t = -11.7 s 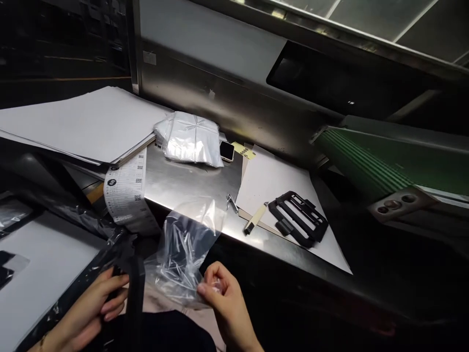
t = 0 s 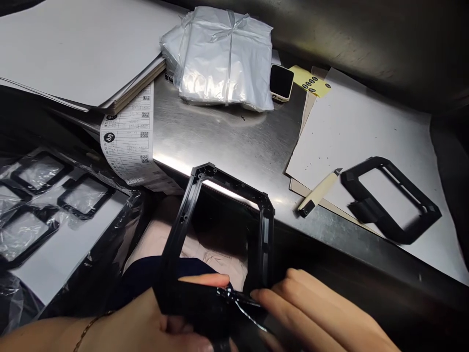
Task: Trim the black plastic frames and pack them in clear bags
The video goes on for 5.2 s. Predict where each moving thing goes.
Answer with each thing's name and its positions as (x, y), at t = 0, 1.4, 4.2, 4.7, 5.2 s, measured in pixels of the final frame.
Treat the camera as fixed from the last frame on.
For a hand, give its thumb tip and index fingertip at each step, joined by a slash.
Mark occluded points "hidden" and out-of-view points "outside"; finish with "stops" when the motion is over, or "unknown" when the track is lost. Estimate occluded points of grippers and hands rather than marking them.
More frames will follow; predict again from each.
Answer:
black plastic frame: (218, 249) (214, 239) (149, 183) (147, 194) (145, 205)
metal nail clipper: hidden (311, 262) (281, 169) stops
clear plastic bag: hidden hidden hidden (210, 64) (222, 166)
left hand: (218, 350)/(228, 279) (216, 334)/(233, 284) (126, 177)/(139, 176) unknown

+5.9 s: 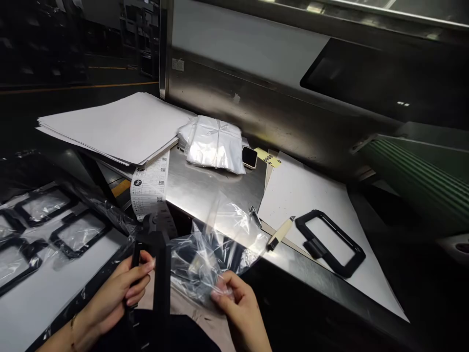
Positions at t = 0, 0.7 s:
black plastic frame: (150, 288) (173, 337)
clear plastic bag: (216, 252) (213, 243)
left hand: (155, 259)/(150, 265) (177, 282)/(175, 282)
right hand: (222, 279)/(223, 285) (212, 303)/(210, 310)

